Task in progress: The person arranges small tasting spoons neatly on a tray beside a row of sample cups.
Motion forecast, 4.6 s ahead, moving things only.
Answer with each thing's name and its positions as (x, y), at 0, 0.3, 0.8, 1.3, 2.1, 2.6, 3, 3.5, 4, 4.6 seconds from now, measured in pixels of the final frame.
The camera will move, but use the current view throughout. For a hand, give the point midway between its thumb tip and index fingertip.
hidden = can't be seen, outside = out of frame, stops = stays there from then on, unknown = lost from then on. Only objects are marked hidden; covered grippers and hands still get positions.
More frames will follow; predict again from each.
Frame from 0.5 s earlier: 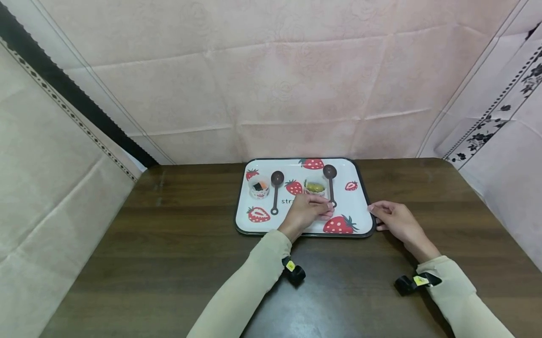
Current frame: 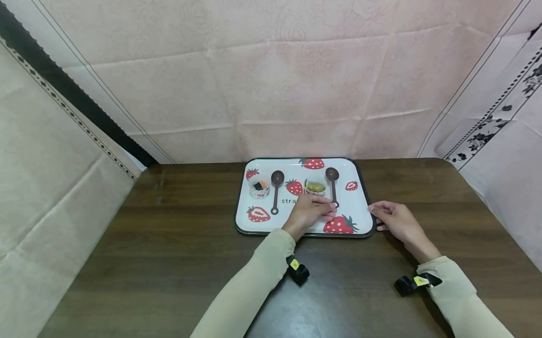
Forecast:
left hand: (332, 206) (332, 205) (332, 207) (333, 210) (333, 213) (333, 215) (335, 215) (338, 214) (326, 208) (298, 207)

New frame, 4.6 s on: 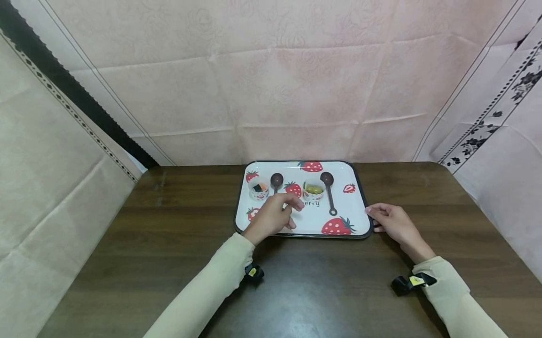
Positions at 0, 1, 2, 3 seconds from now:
left hand: (297, 208) (255, 206) (235, 207) (235, 210)

